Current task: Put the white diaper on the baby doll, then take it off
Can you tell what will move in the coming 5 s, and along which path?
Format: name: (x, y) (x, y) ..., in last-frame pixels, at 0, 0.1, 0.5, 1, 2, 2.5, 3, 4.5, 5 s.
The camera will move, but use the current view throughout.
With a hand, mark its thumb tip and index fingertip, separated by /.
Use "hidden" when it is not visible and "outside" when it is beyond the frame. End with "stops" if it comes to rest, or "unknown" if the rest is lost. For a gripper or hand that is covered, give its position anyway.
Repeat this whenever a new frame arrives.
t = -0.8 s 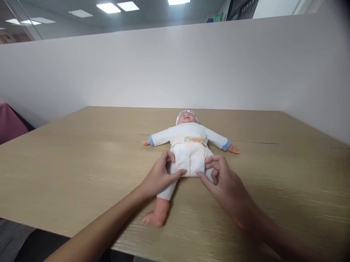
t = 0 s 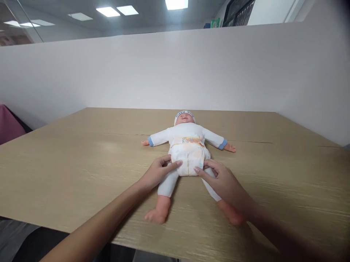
baby doll in white outfit: (187, 141) (187, 141) (187, 141) (186, 142) (216, 209) outside outside hidden hidden
white diaper: (188, 157) (188, 156) (186, 156) (187, 156) (235, 248) outside outside hidden hidden
left hand: (184, 162)/(184, 165) (182, 160)/(181, 166) (181, 161)/(174, 159) (165, 142)/(160, 134) (164, 203)/(157, 203) unknown
right hand: (196, 167)/(199, 173) (197, 166)/(198, 171) (198, 169)/(200, 170) (213, 146)/(217, 139) (245, 186)/(233, 172) outside outside unknown

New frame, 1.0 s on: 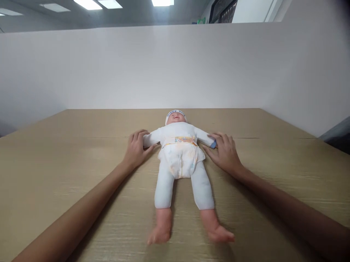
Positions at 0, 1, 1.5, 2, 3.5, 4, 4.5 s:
baby doll in white outfit: (178, 143) (215, 222) hidden hidden hidden hidden hidden
white diaper: (180, 158) (236, 258) outside outside hidden hidden outside
left hand: (156, 145)/(150, 136) (155, 218)/(148, 217) unknown
right hand: (206, 145)/(209, 138) (241, 187)/(228, 172) outside outside unknown

